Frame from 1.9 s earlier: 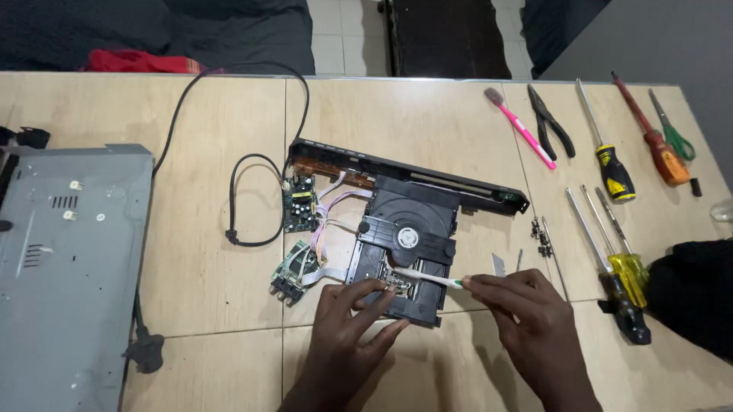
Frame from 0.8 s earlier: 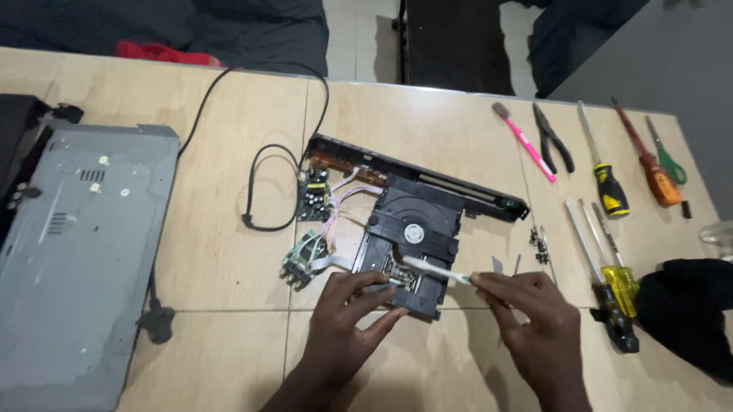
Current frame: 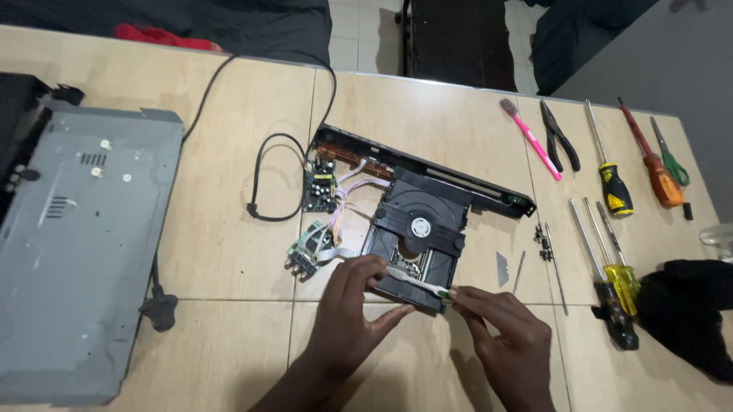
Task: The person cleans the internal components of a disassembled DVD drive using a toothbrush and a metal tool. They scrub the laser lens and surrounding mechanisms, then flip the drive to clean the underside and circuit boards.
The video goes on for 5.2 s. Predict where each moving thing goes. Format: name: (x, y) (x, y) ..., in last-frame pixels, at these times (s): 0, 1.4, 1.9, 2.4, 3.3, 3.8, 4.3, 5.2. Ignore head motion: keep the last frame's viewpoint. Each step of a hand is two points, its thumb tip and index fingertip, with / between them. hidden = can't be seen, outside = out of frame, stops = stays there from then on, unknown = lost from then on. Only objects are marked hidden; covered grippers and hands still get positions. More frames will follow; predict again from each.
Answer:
green and white toothbrush: (442, 294) (454, 314) (467, 297) (474, 312) (439, 311) (436, 318) (452, 332) (391, 302)
black DVD drive mechanism: (417, 238) (421, 239) (417, 235) (421, 231) (429, 227) (432, 226) (431, 229) (418, 230)
left hand: (414, 307)/(386, 271) (424, 315)/(398, 311) (427, 304)/(405, 269) (429, 298)/(401, 249) (436, 295)/(412, 252) (435, 294)/(416, 249) (435, 298)/(416, 251) (377, 316)/(387, 289)
right hand: (457, 308)/(452, 295) (458, 333)/(458, 313) (472, 320)/(472, 294) (481, 338)/(482, 311) (443, 347)/(447, 335) (437, 358)/(445, 335) (457, 368)/(461, 351) (384, 327)/(394, 318)

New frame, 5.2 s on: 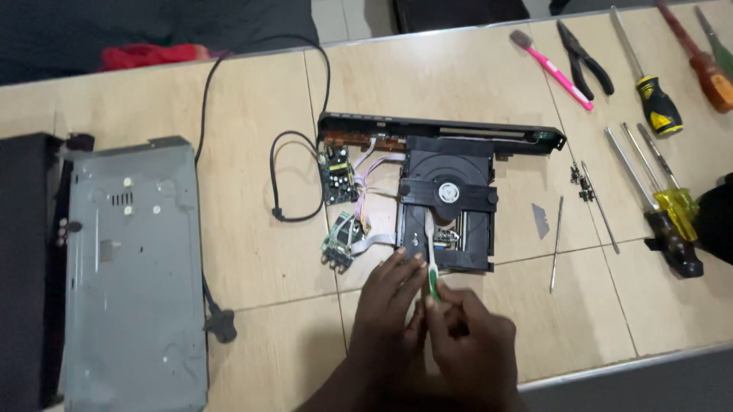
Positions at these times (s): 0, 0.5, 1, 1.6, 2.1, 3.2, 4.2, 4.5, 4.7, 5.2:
green and white toothbrush: (433, 278) (433, 291) (438, 281) (442, 290) (446, 278) (446, 308) (484, 305) (476, 297) (475, 291) (456, 293)
left hand: (422, 295)/(426, 268) (418, 294)/(422, 265) (416, 297)/(428, 269) (416, 292)/(429, 269) (423, 289)/(431, 271) (418, 285)/(427, 266) (443, 258)/(434, 241) (444, 257)/(431, 242) (431, 261)/(416, 243) (429, 256)/(427, 230)
right hand: (431, 303)/(439, 293) (430, 315)/(438, 301) (434, 302)/(443, 287) (437, 315)/(446, 304) (442, 299)/(451, 287) (453, 348)/(458, 294) (477, 304)/(477, 300) (487, 303)/(478, 283) (488, 305)/(484, 306) (462, 330)/(459, 316)

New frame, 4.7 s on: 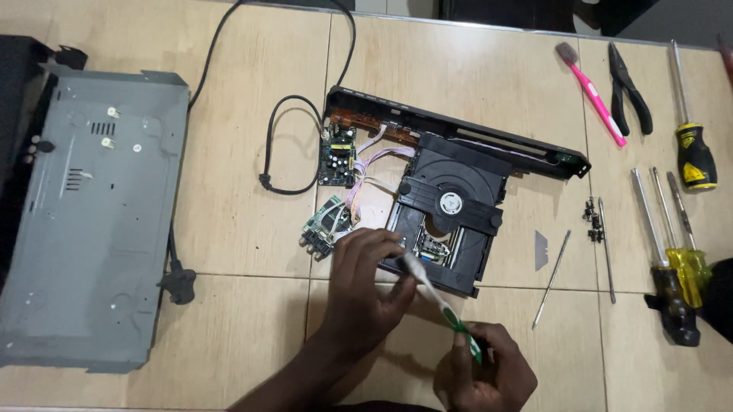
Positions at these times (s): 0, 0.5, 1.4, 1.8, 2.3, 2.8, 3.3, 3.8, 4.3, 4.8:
green and white toothbrush: (450, 316) (439, 324) (416, 329) (419, 338) (416, 331) (420, 325) (420, 321) (421, 335) (419, 332) (434, 323)
left hand: (411, 274)/(400, 251) (410, 267)/(414, 240) (395, 269)/(419, 249) (396, 269)/(415, 252) (388, 265)/(408, 244) stops
right hand: (460, 334)/(456, 333) (426, 357)/(427, 341) (403, 335)/(404, 316) (389, 330)/(406, 324) (378, 329)/(401, 315) (376, 325)/(408, 306) (373, 331)/(409, 300) (370, 343)/(408, 316) (369, 339)/(407, 312) (387, 323)/(415, 302)

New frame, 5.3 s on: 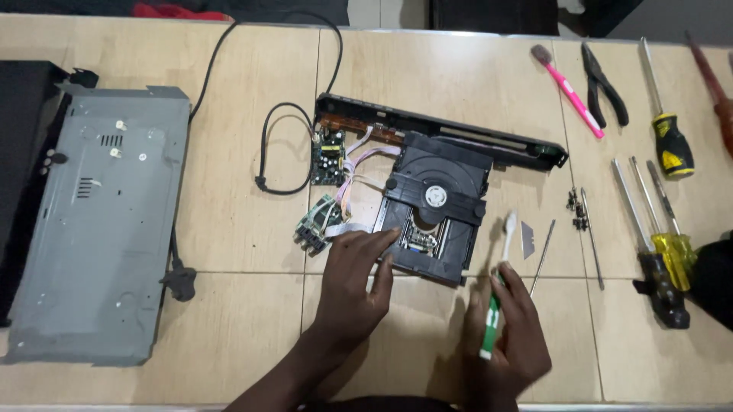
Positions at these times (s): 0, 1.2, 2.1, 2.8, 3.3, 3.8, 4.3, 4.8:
green and white toothbrush: (498, 280) (528, 244) stops
black DVD drive mechanism: (433, 208) (433, 205) (439, 216) (433, 218) (433, 225) (429, 229) (423, 233) (415, 235)
left hand: (389, 258)/(396, 233) (453, 298)/(397, 218) (474, 308)/(404, 214) (466, 308)/(395, 214) (456, 316)/(396, 220) (390, 307)/(332, 238) (393, 296)/(384, 209) (362, 287)/(412, 201)
right hand: (476, 291)/(496, 278) (492, 254)/(499, 221) (505, 232)/(490, 215) (496, 235)/(494, 215) (484, 230)/(486, 216) (483, 231)/(498, 204) (491, 246)/(500, 204) (480, 242)/(486, 207)

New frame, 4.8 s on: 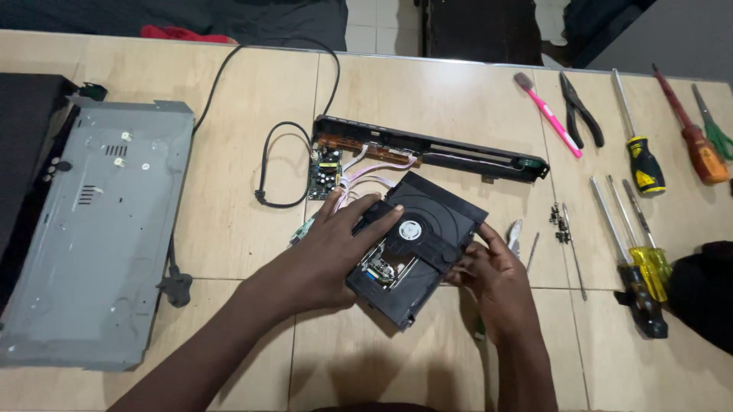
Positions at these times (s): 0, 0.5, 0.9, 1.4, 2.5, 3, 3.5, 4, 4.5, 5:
small round black cap: hidden hidden hidden hidden hidden hidden (475, 271) (472, 287) (458, 286) (465, 296)
left hand: (355, 295)/(404, 211) (343, 289)/(382, 209) (353, 292)/(381, 207) (340, 290)/(390, 226) (331, 345)/(300, 297) (330, 334)/(301, 289) (344, 300)/(318, 269) (392, 314)/(374, 282) (446, 299)/(461, 284) (461, 306)/(461, 307)
right hand: (468, 252)/(474, 220) (461, 248)/(489, 200) (463, 232)/(479, 194) (474, 259)/(478, 227) (367, 199)/(360, 193) (356, 197)/(348, 192) (483, 292)/(482, 270) (474, 301)/(472, 282) (463, 302)/(462, 285) (467, 314)/(459, 301)

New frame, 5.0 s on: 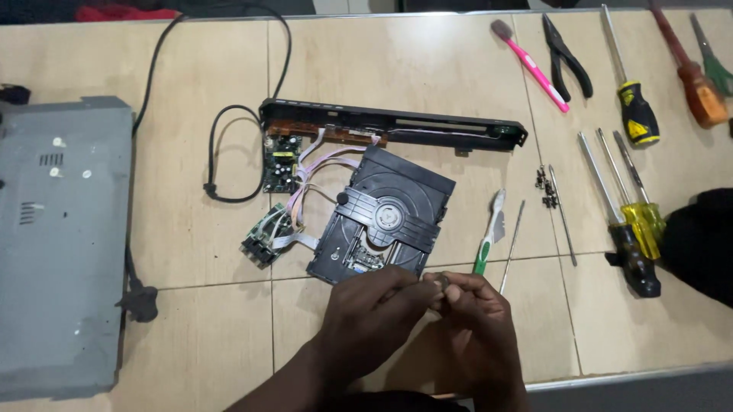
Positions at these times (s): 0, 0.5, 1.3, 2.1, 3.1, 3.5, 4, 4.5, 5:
small round black cap: (441, 282) (454, 254) (431, 240) (431, 236) (439, 244) (440, 248) (440, 250) (444, 245) (434, 245)
left hand: (437, 294)/(435, 296) (423, 290)/(414, 285) (413, 260)/(411, 236) (426, 249)/(433, 234) (414, 223)/(419, 223) (411, 231)/(419, 238) (411, 229)/(415, 238) (412, 233)/(427, 215) (424, 241)/(436, 229)
right hand: (450, 293)/(442, 279) (464, 266)/(458, 249) (436, 249)/(438, 238) (436, 246)/(436, 238) (449, 245)/(452, 233) (449, 245)/(447, 237) (452, 246)/(448, 240) (452, 245)/(451, 237) (440, 247)/(436, 243)

